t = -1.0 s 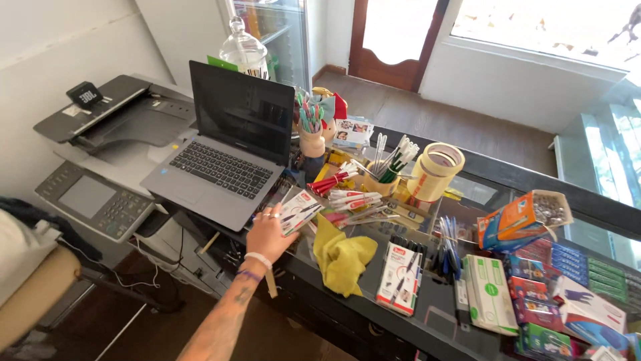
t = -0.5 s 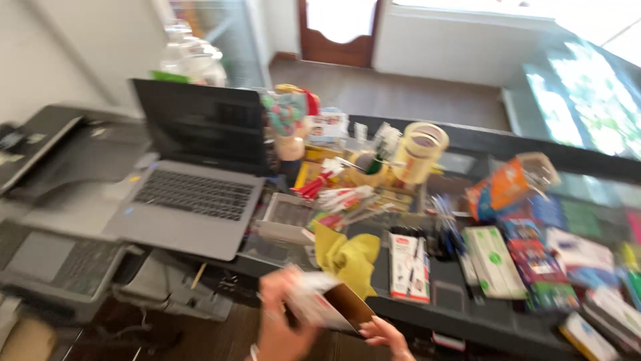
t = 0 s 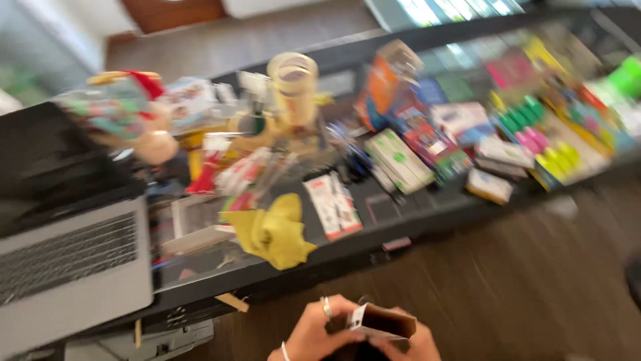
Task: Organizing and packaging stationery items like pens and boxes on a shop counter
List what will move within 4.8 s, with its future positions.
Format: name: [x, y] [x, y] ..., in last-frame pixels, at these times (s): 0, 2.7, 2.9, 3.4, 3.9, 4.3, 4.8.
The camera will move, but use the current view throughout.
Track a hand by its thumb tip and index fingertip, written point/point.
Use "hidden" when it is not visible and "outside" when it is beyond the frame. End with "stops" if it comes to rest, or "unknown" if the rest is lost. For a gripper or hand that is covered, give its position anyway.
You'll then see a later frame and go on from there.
yellow cleaning cloth: [272, 233] [263, 239] [206, 241] [196, 239] [201, 250] stops
white and red box of black pens: [332, 203] [332, 203] [332, 203] [327, 202] [278, 255] [293, 288] [289, 271]
left hand: [364, 333]/[362, 316] [276, 268]/[287, 258] [232, 269]/[237, 254] [245, 261]/[237, 244] [305, 269]/[276, 248] [289, 284]/[298, 272] [304, 279]/[282, 261]
right hand: [371, 337]/[371, 313] [413, 251]/[419, 263] [343, 239]/[360, 208] [331, 233]/[345, 204] [285, 285]/[301, 268] [295, 275]/[311, 240] [297, 307]/[314, 267]

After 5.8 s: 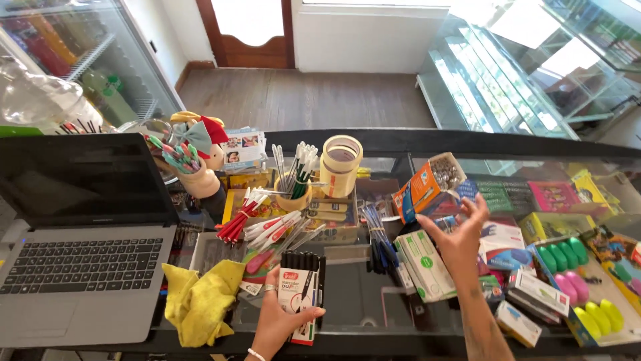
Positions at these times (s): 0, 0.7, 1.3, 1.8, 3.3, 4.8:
white and red box of black pens: [299, 294] [307, 275] [295, 275] stops
orange and blue pen box: [429, 188] [429, 220] [306, 310] [299, 353] [361, 303] [361, 303]
left hand: [320, 308]/[284, 268] [331, 298]/[304, 252] outside/[287, 298] outside/[294, 333] [331, 286]/[322, 257] outside
right hand: [421, 220]/[474, 197] [424, 250]/[456, 204] outside/[348, 295] [319, 343]/[323, 339] outside outside

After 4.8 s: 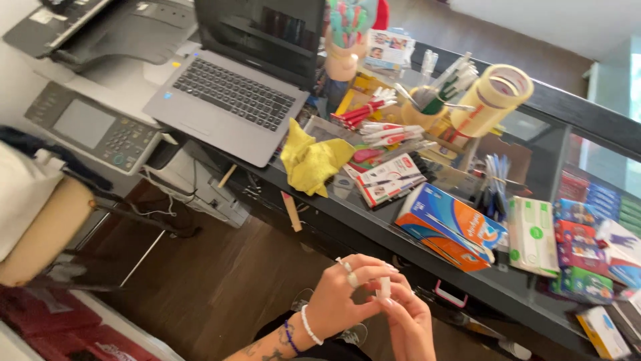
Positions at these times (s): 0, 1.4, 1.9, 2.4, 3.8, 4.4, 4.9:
small clear tape roll: [385, 288] outside outside outside outside [589, 345] [530, 255]
left hand: [392, 299]/[394, 274] [537, 357]/[532, 356] [515, 342]/[508, 348] outside outside [494, 329]/[477, 335] [449, 246]/[441, 252]
right hand: [383, 301]/[372, 289] outside outside outside outside [580, 352]/[564, 315] [538, 284]/[528, 233]

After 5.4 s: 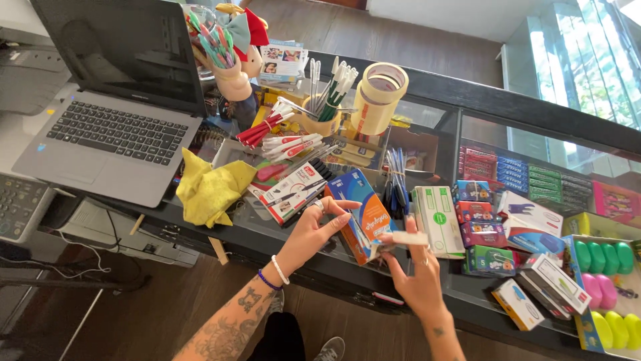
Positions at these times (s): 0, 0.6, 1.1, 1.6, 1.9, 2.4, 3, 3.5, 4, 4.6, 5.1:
orange and blue pen box: [361, 216] [362, 212] [355, 219] [359, 224] [360, 226] [360, 230] [358, 232] [358, 232] [360, 232] [357, 232] [349, 211]
small clear tape roll: [409, 239] [407, 252] [373, 268] [393, 272] [399, 263] [394, 265] [390, 268] [388, 266] [389, 266] [386, 266] [357, 249]
left hand: [347, 215]/[342, 225] [344, 212]/[336, 218] [327, 236]/[322, 240] [331, 242]/[327, 247] [338, 238]/[329, 245] [340, 267]/[326, 251] [337, 269]/[325, 256] [336, 265]/[323, 256] [333, 245]/[326, 256] [320, 291]/[333, 289] [330, 256]/[330, 239]
right hand: [387, 256]/[397, 230] [374, 254]/[392, 240] [358, 272]/[379, 254] [358, 285]/[403, 262] [366, 270]/[406, 254] [347, 270]/[389, 258] [349, 273]/[382, 266] [348, 272]/[379, 264] [352, 272]/[381, 264] [371, 283]/[383, 265] [331, 279]/[354, 253]

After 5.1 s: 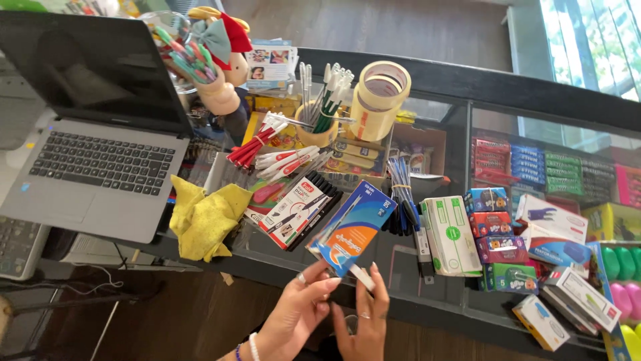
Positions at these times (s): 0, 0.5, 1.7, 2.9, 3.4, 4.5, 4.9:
small clear tape roll: [363, 278] [353, 275] [331, 297] [331, 297] [372, 287] [370, 281] [371, 279]
left hand: [335, 283]/[334, 260] [340, 253]/[342, 250] [316, 255]/[310, 273] [333, 269]/[321, 288] [350, 279]/[342, 290] [341, 279]/[328, 288] [332, 271]/[326, 286]
right hand: [338, 305]/[361, 277] [336, 309]/[349, 278] [325, 305]/[317, 266] [311, 248]/[296, 252] [368, 293]/[372, 275] [346, 300]/[367, 278] [339, 285]/[330, 257]

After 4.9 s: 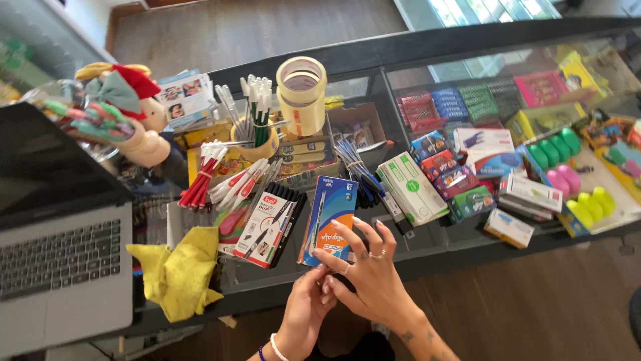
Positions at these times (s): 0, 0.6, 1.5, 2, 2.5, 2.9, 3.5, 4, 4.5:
orange and blue pen box: [330, 221] [329, 229] [323, 208] [313, 204] [322, 217] [323, 219] stops
black counter drawer: hidden hidden [487, 256] [506, 258] [564, 277] [486, 279] [486, 279] [486, 279] hidden
red-handled scissors: hidden hidden hidden hidden [501, 253] [491, 261] [469, 277] [443, 297] [451, 277]
left hand: [324, 266]/[324, 282] [328, 264]/[333, 287] [338, 235]/[335, 241] [319, 237]/[314, 237] [318, 246]/[314, 255] [333, 260]/[319, 256] [368, 303]/[357, 288] [390, 314]/[369, 276] [378, 280]/[341, 251]
right hand: [335, 275]/[316, 254] [376, 279]/[355, 265] [483, 232]/[468, 223] [488, 261]/[467, 265] [547, 274]/[549, 271] [503, 253]/[505, 242] unknown

